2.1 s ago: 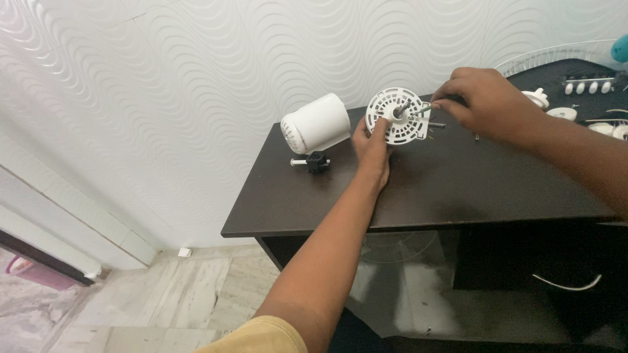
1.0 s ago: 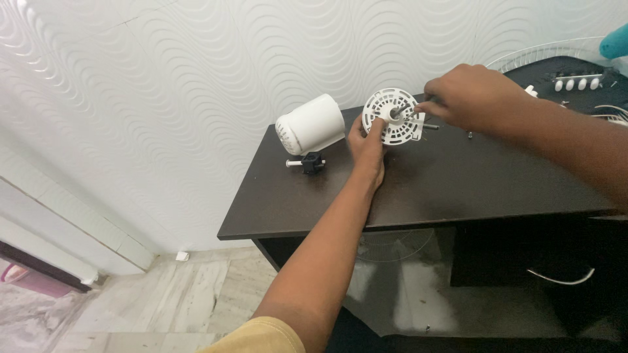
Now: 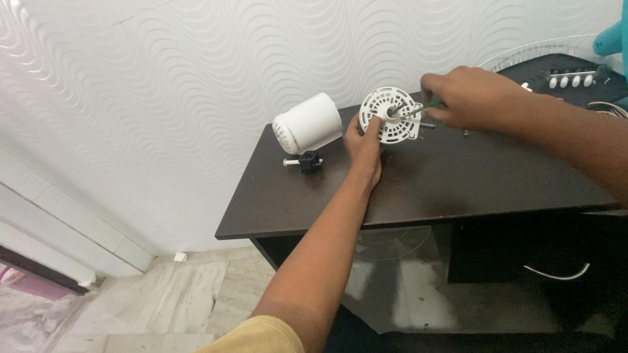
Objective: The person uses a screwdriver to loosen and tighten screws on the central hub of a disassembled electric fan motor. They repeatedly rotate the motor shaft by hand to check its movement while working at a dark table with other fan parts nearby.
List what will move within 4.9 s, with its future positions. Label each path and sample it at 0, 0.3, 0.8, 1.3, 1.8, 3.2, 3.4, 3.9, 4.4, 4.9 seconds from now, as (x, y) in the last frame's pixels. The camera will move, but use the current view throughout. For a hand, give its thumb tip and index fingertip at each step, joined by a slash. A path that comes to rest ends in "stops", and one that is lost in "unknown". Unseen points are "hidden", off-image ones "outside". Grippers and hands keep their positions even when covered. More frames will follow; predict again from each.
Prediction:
fan motor with white slotted cover: (389, 115) (390, 115) (390, 115) (390, 115) (390, 114) (392, 114) (392, 115) (393, 114) (406, 121) (408, 123)
green-handled screwdriver: (428, 106) (428, 106) (426, 109) (427, 110) (422, 111) (425, 114) (423, 115) (427, 117) (445, 121) (445, 129)
left hand: (380, 117)/(373, 108) (381, 118)/(374, 108) (381, 117)/(373, 108) (381, 118)/(374, 109) (380, 118)/(374, 108) (384, 118)/(375, 108) (383, 117)/(374, 107) (387, 117)/(375, 108) (402, 127)/(388, 105) (404, 128)/(392, 108)
right hand: (426, 114)/(436, 100) (426, 118)/(438, 100) (422, 119)/(432, 102) (420, 120)/(429, 104) (416, 118)/(428, 104) (425, 122)/(433, 109) (421, 119)/(435, 108) (427, 120)/(439, 117) (447, 133)/(452, 127) (445, 136)/(450, 134)

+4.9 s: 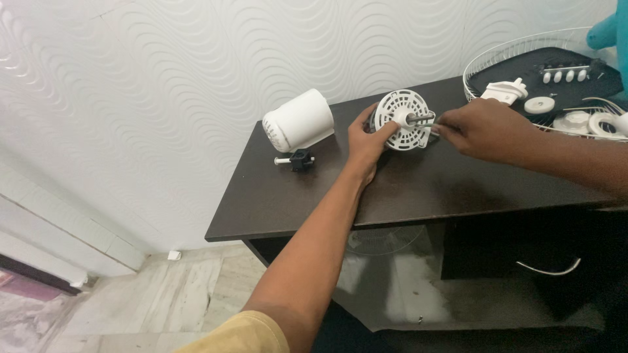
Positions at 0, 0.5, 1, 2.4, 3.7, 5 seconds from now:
fan motor with white slotted cover: (400, 120) (404, 120) (405, 121) (368, 105) (377, 104) (384, 108)
green-handled screwdriver: (437, 126) (446, 120) (462, 119) (467, 145) (438, 148) (438, 148)
left hand: (397, 125)/(385, 104) (399, 126)/(387, 102) (401, 127)/(391, 103) (360, 111)/(363, 106) (369, 111)/(366, 105) (408, 131)/(393, 106)
right hand: (437, 133)/(442, 130) (444, 120)/(439, 138) (455, 139)/(446, 125) (456, 154)/(471, 145) (453, 132)/(450, 121) (407, 138)/(446, 82)

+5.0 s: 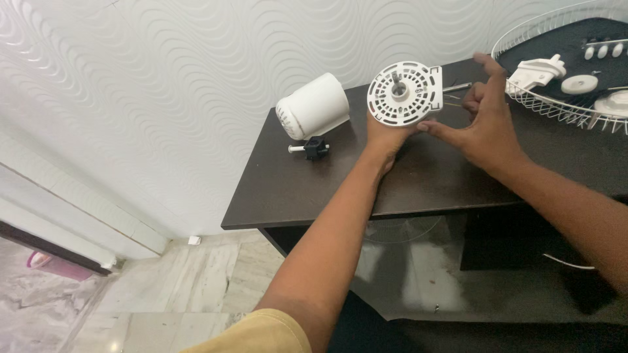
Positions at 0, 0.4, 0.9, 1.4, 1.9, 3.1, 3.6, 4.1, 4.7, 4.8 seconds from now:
fan motor with white slotted cover: (402, 94) (411, 96) (413, 97) (417, 99) (415, 98) (390, 97) stops
left hand: (428, 118)/(412, 92) (438, 125)/(421, 92) (440, 125)/(424, 92) (439, 128)/(421, 93) (439, 126)/(417, 88) (420, 120)/(373, 91) stops
right hand: (427, 127)/(472, 65) (435, 123)/(451, 74) (435, 122)/(451, 75) (431, 133)/(446, 73) (433, 130)/(460, 68) (461, 120)/(446, 111) (466, 117)/(448, 111) (469, 122)/(452, 121) (462, 129)/(452, 119) (462, 130)/(451, 119)

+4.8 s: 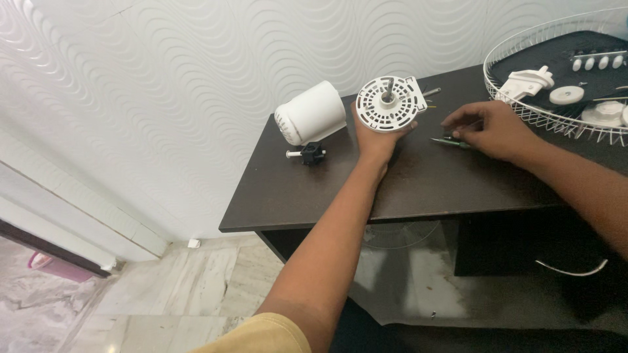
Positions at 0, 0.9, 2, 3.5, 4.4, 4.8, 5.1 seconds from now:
fan motor with white slotted cover: (388, 104) (388, 103) (392, 99) (396, 100) (402, 99) stops
small metal screw: hidden (441, 138) (450, 135) (429, 100) (410, 110) stops
right hand: (458, 136)/(448, 125) (451, 143)/(445, 137) (461, 138)/(451, 131) (436, 105)/(436, 97) (414, 115)/(413, 105) stops

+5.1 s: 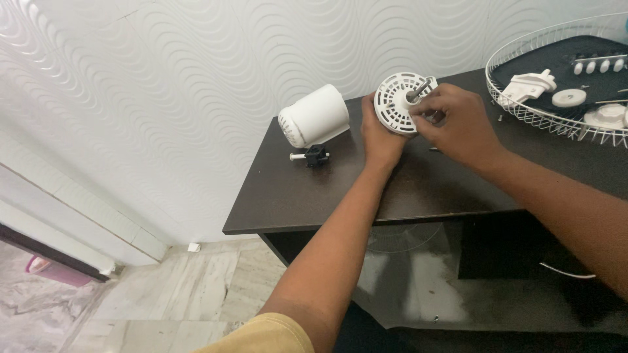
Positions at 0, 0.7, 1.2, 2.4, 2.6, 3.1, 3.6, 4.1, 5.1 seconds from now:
fan motor with white slotted cover: (403, 102) (403, 104) (404, 106) (417, 111) stops
green-handled screwdriver: (435, 149) (435, 149) (471, 130) (463, 122) (467, 119) (466, 121) (467, 129) (465, 130) (467, 136)
left hand: (422, 121)/(383, 92) (419, 122)/(382, 95) (418, 124)/(382, 97) (421, 128)/(396, 93) stops
right hand: (415, 119)/(412, 108) (421, 119)/(423, 110) (480, 143)/(485, 132) (472, 131)/(465, 119) (477, 125)/(470, 115) (476, 128)/(470, 119) (464, 138)/(474, 124) (461, 137)/(471, 127) (458, 143)/(470, 137)

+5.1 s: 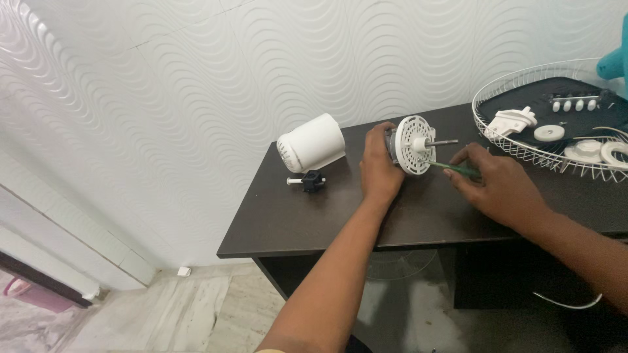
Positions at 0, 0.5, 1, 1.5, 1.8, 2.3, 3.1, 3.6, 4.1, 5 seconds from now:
fan motor with white slotted cover: (410, 145) (410, 144) (415, 151) (416, 149) (417, 149) (418, 148) (422, 150) (422, 150) (417, 143) (417, 145)
left hand: (411, 158)/(392, 125) (410, 159)/(391, 127) (413, 165)/(395, 130) (414, 166)/(396, 129) (415, 168)/(399, 131) (416, 169)/(399, 131) (415, 167)/(404, 128) (414, 166)/(405, 128) (415, 163)/(397, 126) (416, 163)/(398, 127)
right hand: (448, 175)/(459, 168) (450, 173)/(457, 170) (452, 171)/(460, 177) (451, 177)/(459, 174) (453, 177)/(454, 174) (457, 178)/(457, 168) (456, 176)/(460, 175) (456, 171)/(460, 175) (461, 170)/(460, 163) (464, 162)/(466, 174)

